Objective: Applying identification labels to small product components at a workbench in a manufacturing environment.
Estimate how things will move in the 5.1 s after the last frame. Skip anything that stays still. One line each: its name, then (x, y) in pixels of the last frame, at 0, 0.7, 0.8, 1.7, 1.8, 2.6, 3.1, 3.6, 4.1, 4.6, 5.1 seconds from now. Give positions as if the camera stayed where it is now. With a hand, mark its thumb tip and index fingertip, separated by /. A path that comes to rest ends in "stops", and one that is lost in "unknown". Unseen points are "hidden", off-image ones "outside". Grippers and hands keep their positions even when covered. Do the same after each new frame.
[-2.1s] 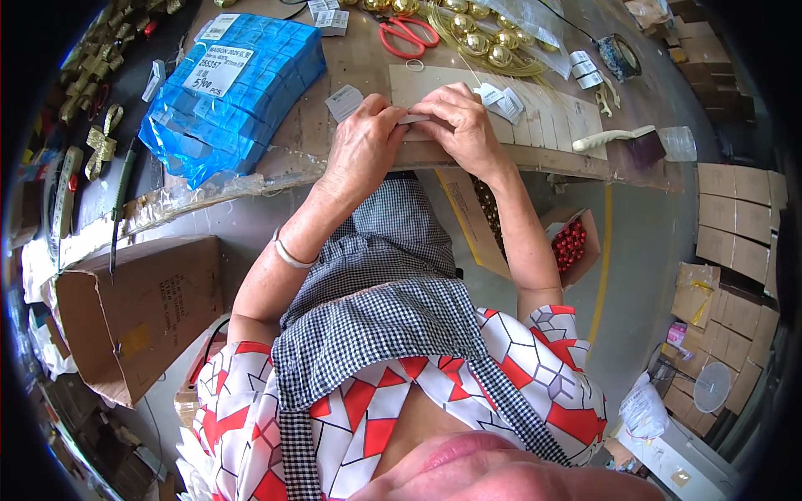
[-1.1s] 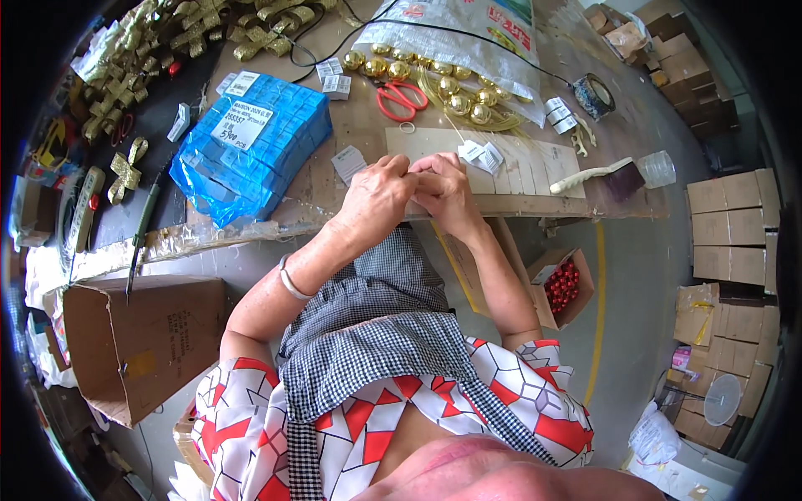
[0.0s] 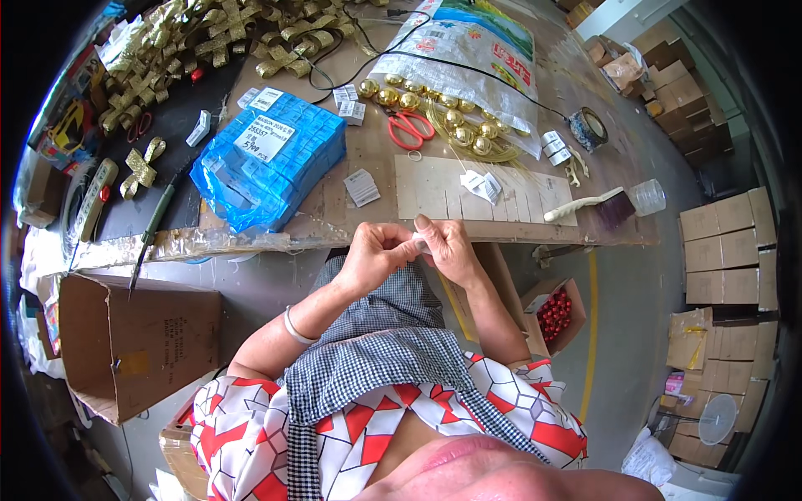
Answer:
bunch of white paper tags: (421, 243) (417, 268) (414, 270) (414, 279) (412, 282) (405, 289) (405, 280) (397, 298) (401, 309) (403, 309) (426, 323)
left hand: (421, 242)/(418, 250) (419, 267)/(412, 280) (416, 269)/(414, 283) (409, 276)/(409, 289) (411, 284)/(409, 292) (409, 293)/(408, 301) (409, 283)/(410, 292) (396, 297)/(399, 301) (398, 315)/(398, 320) (355, 330)/(348, 328) unknown
right hand: (420, 220)/(416, 247) (403, 246)/(408, 258) (405, 246)/(403, 264) (411, 247)/(406, 284) (404, 255)/(407, 284) (397, 272)/(411, 288) (403, 261)/(397, 289) (392, 284)/(407, 306) (397, 306)/(401, 325) (403, 306)/(404, 325) (422, 322)/(420, 341)

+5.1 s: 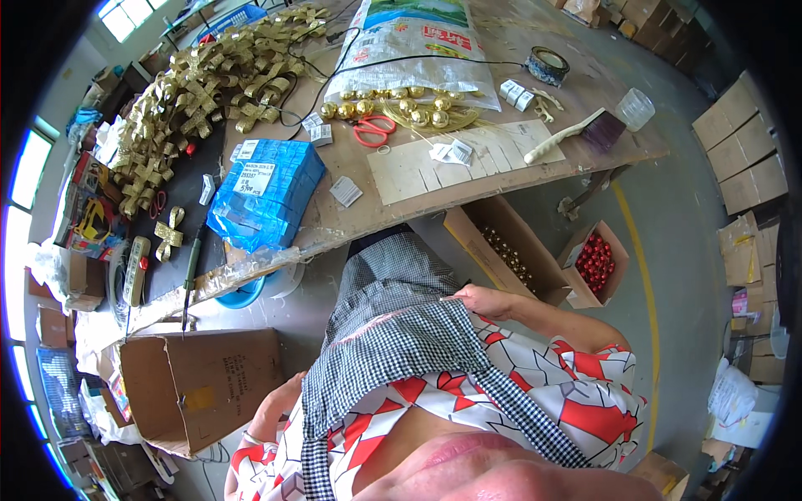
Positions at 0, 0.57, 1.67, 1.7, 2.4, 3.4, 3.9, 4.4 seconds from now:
bunch of white paper tags: (449, 298) (484, 311) hidden hidden (481, 313) (446, 282) (436, 284) (407, 244)
right hand: (444, 298)/(448, 316) (482, 304)/(479, 316) (490, 364)/(486, 372) (490, 364)/(485, 372) (486, 307)/(478, 326) (444, 272)/(448, 291) (436, 278)/(443, 291) (411, 246)/(420, 257)

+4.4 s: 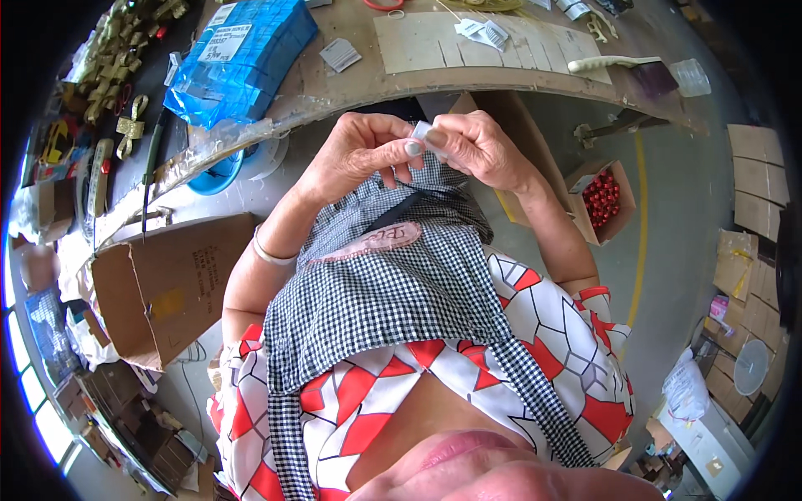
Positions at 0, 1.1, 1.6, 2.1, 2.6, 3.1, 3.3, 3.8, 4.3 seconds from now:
bunch of white paper tags: (425, 134) (404, 120) (406, 99) (408, 79) (402, 70) (403, 72) (395, 64) (393, 68) (399, 73)
left hand: (414, 144)/(421, 147) (396, 120)/(411, 137) (394, 101)/(412, 115) (376, 79)/(397, 91) (366, 71)/(389, 89) (362, 72)/(392, 90) (356, 61)/(391, 86) (356, 72)/(382, 85) (363, 77)/(383, 89)
right hand: (432, 137)/(438, 154) (423, 99)/(433, 141) (420, 81)/(435, 124) (462, 26)/(431, 78) (444, 52)/(418, 68) (469, 28)/(415, 65) (463, 12)/(401, 57) (431, 45)/(412, 68) (433, 55)/(408, 66)

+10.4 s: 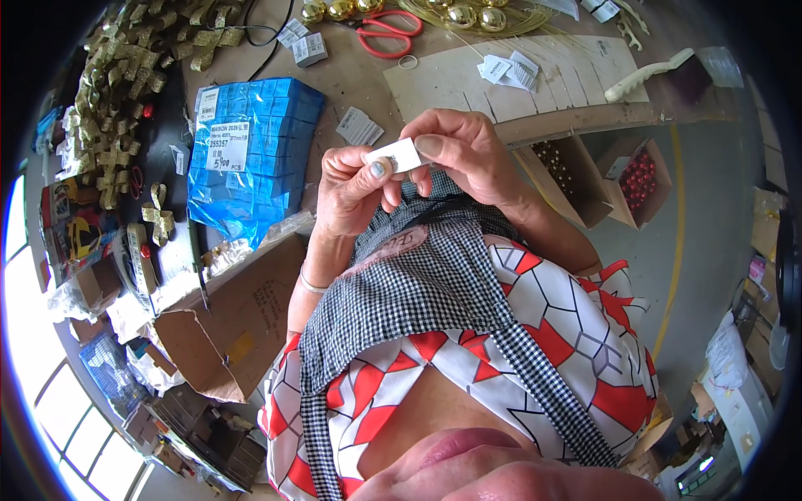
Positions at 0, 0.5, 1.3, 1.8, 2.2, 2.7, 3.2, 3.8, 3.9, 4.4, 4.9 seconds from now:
bunch of white paper tags: (396, 157) (395, 154) (393, 149) (393, 146) (388, 138) (397, 154) (388, 146) (375, 133) (375, 131) (378, 134) (384, 143)
left hand: (377, 164)/(394, 173) (377, 159)/(395, 171) (375, 156)/(394, 168) (379, 151)/(395, 168) (374, 142)/(395, 155) (383, 157)/(400, 175) (376, 147)/(392, 167) (365, 133)/(375, 159) (365, 131)/(375, 157) (369, 134)/(379, 159) (374, 146)/(385, 167)
right hand: (420, 140)/(401, 145) (419, 136)/(398, 142) (416, 133)/(394, 134) (415, 130)/(394, 131) (410, 122)/(389, 125) (424, 139)/(401, 140) (416, 133)/(396, 129) (401, 119)/(386, 115) (398, 116)/(383, 113) (402, 124)/(385, 119) (415, 134)/(393, 127)

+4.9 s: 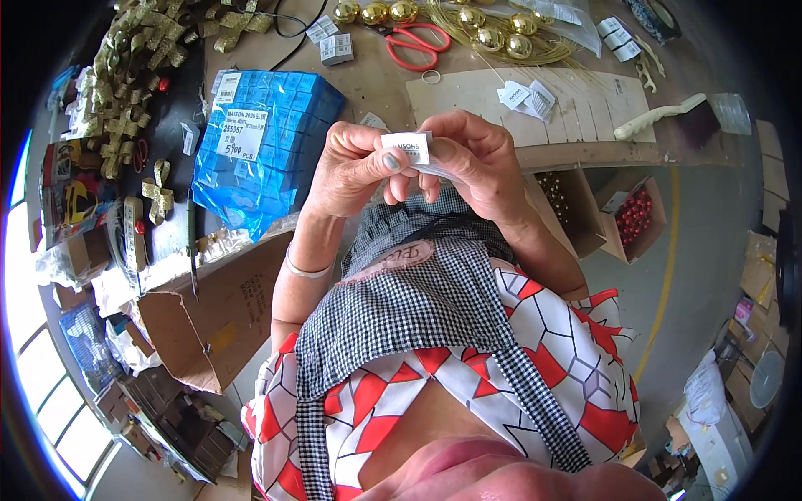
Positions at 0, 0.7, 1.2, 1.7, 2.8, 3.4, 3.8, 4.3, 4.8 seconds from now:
bunch of white paper tags: (406, 149) (432, 150) (416, 142) (420, 152) (423, 165) (413, 176) (419, 185) (421, 163) (466, 103)
small batch of white paper tags: hidden hidden (453, 130) (457, 119) (459, 112) stops
left hand: (396, 150)/(402, 174) (425, 154)/(430, 165) (410, 153)/(419, 159) (417, 160)/(421, 164) (411, 163)/(425, 165) (400, 171)/(419, 183) (405, 194)/(411, 183) (408, 182)/(404, 157) (384, 152)/(360, 117)
right hand: (438, 144)/(417, 135) (447, 156)/(442, 139) (463, 142)/(461, 125) (469, 130)/(464, 114) (443, 158)/(433, 159) (437, 170)/(422, 166) (443, 180)/(443, 167) (441, 171)/(445, 161) (478, 107)/(482, 102)

